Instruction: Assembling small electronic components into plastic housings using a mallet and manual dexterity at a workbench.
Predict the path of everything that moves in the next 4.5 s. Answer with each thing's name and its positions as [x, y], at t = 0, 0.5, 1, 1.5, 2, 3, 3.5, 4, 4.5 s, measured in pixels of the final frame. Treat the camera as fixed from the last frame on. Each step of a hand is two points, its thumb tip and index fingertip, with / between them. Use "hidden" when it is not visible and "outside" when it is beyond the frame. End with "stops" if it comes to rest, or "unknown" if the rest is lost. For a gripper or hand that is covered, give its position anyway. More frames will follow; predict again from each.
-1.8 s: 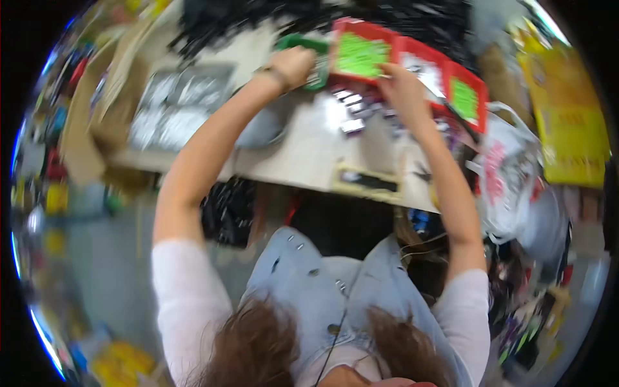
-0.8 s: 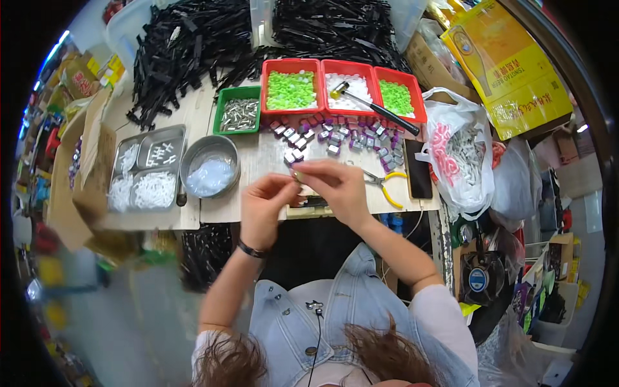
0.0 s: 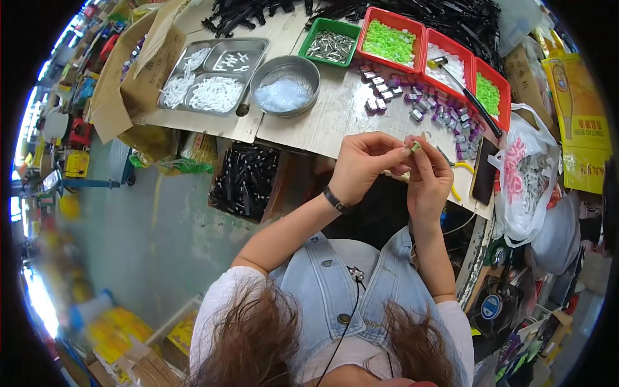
small green plastic piece: [415, 147] [422, 144] [417, 142] [413, 145] [383, 152] stops
small white plastic piece: hidden hidden hidden hidden hidden hidden [400, 163] [411, 170] [405, 189]
left hand: [403, 150]/[406, 147] [412, 150]/[411, 145] [410, 148]/[409, 143] [358, 57]/[354, 55] [366, 84]/[365, 79] [363, 151]/[370, 143] [396, 172]/[398, 167] [405, 180]/[407, 176] [395, 186]/[399, 183]
right hand: [420, 152]/[418, 138] [420, 151]/[421, 139] [418, 149]/[419, 141] [415, 148]/[415, 143] [394, 155]/[395, 150] [450, 70]/[451, 72] [409, 166]/[408, 161] [414, 177]/[417, 171] [406, 193]/[409, 182]

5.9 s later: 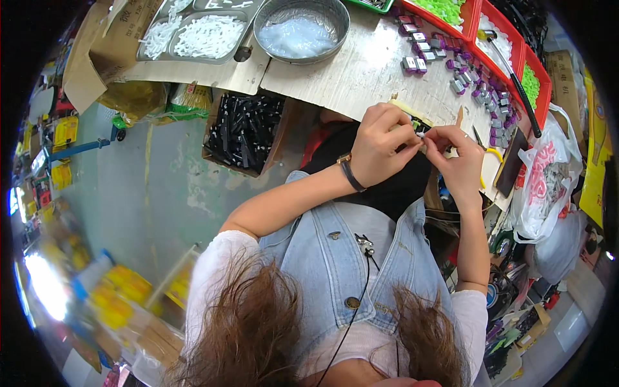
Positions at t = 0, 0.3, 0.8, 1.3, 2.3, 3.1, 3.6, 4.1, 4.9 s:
small pale plastic piece: hidden hidden hidden hidden [434, 155] [435, 140] hidden hidden [425, 132]
left hand: [413, 142]/[411, 139] [412, 144]/[412, 141] [412, 146]/[415, 141] [408, 144]/[410, 141] [429, 170]/[427, 164] [418, 160]/[428, 131] [399, 166]/[419, 130] [230, 7]/[234, 0] [305, 44]/[307, 38]
right hand: [431, 141]/[433, 135] [429, 136]/[430, 130] [430, 138]/[431, 129] [543, 110]/[544, 109] [438, 163]/[444, 152] [441, 146]/[445, 140] [428, 140]/[431, 130] [469, 140]/[480, 124] [543, 171]/[543, 170]

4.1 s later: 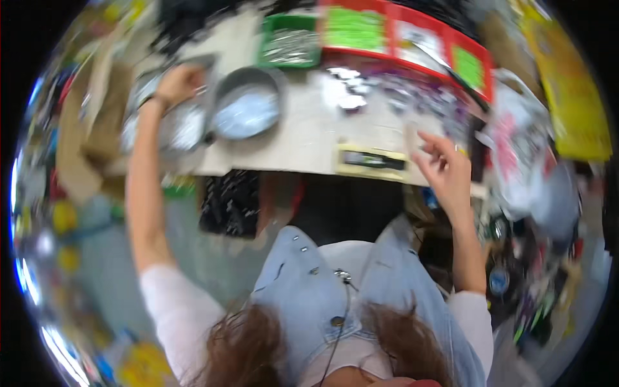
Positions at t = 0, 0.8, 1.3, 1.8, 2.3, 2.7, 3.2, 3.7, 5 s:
small mallet with yellow head and black handle: [450, 73] [450, 73] [450, 73] [450, 73] [450, 73] [450, 73] [450, 73] [450, 73] [430, 194]
black plastic housing cover: hidden hidden hidden hidden hidden hidden hidden [460, 10] [390, 161]
small white plastic rod: hidden [265, 115] [299, 119] [348, 146] [382, 161] hidden hidden hidden hidden
small gray metal spring: hidden [530, 138] [389, 133] [364, 152] [399, 166] [398, 165] [400, 164] [400, 164] hidden
left hand: [195, 87]/[198, 80] [262, 115]/[263, 110] [291, 125]/[290, 118] [337, 154]/[336, 143] [382, 167]/[379, 154] [380, 169]/[389, 159] [388, 179]/[391, 165] [383, 109]/[390, 75] [373, 178]/[387, 150]
right hand: [425, 154]/[432, 136] [519, 147]/[520, 145] [401, 142]/[399, 122] [389, 158]/[382, 150] [414, 169]/[411, 160] [409, 175]/[409, 160] [439, 18]/[433, 8] [441, 13]/[437, 3] [444, 211]/[446, 211]

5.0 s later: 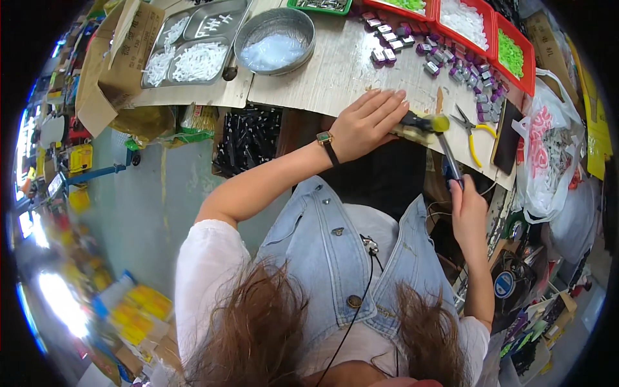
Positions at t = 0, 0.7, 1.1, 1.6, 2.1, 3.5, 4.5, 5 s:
small mallet with yellow head and black handle: [451, 163] [434, 143] [446, 59] [489, 48] stops
yellow-handled pliers: [472, 130] [472, 130] [472, 130] [476, 129] [437, 112] [357, 112] [471, 128] [480, 130]
black plastic housing: [411, 122] [411, 122] [411, 122] [412, 80] [371, 113] [281, 163] hidden hidden
black plastic housing cover: [411, 119] [397, 109] [395, 112] [411, 82] [375, 111] hidden hidden hidden
left hand: [392, 134]/[409, 104] [389, 132]/[380, 97] [416, 151]/[433, 131] [432, 79]/[438, 84] [400, 110]/[400, 96] [280, 143]/[292, 147] outside outside
right hand: [464, 184]/[466, 185] [446, 156]/[448, 167] [467, 85]/[475, 85] [472, 135]/[480, 109] [432, 113]/[437, 102] [349, 115]/[349, 104] [447, 102]/[451, 89] [427, 79]/[428, 63]

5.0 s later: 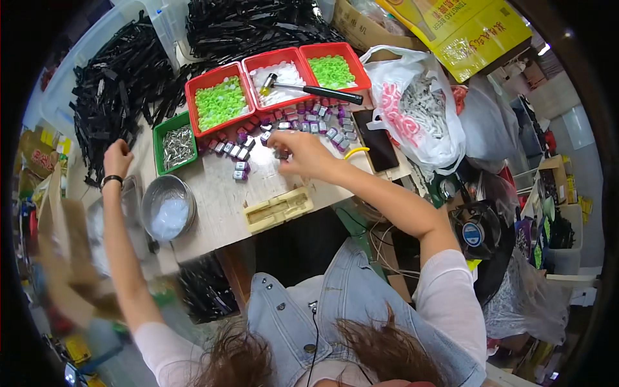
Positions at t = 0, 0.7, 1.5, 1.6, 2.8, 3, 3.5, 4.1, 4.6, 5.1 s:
black plastic housing: hidden [285, 206] [280, 210] [263, 217] stops
small green plastic piece: hidden hidden hidden hidden hidden hidden [277, 213] [284, 225] [280, 207] [279, 206]
left hand: [128, 153]/[126, 151] [266, 222]/[275, 211] [281, 236]/[274, 202] [246, 207]/[238, 185] [180, 136]/[184, 135] [182, 136]/[183, 133] [275, 228]/[276, 221] [282, 236]/[280, 232] [269, 223]/[264, 220] [280, 233]/[275, 230]
right hand: [286, 161]/[278, 149] [301, 163]/[298, 154] [309, 162]/[303, 154] [314, 159]/[309, 147] [236, 100]/[239, 92] [234, 93]/[235, 86] [283, 212]/[275, 204] [292, 225]/[288, 219] [288, 202]/[284, 198] [288, 205]/[282, 200]

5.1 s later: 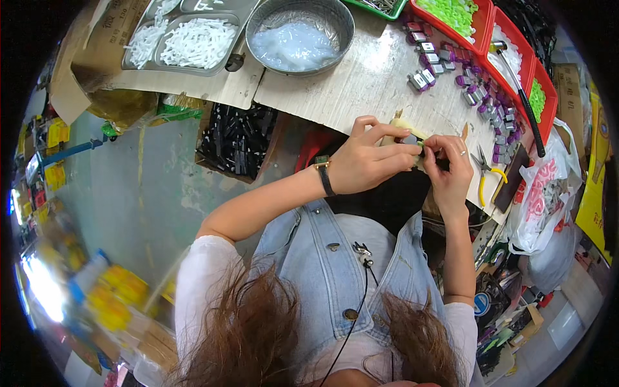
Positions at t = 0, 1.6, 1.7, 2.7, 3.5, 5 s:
left hand: [402, 169]/[404, 164] [440, 164]/[438, 157] [442, 164]/[440, 157] [429, 177]/[446, 167] outside [433, 207]/[436, 199]
right hand: [428, 150]/[431, 143] [498, 78]/[497, 74] [490, 95]/[489, 91] [446, 175]/[446, 169] [431, 154]/[432, 149] [442, 195]/[448, 190]

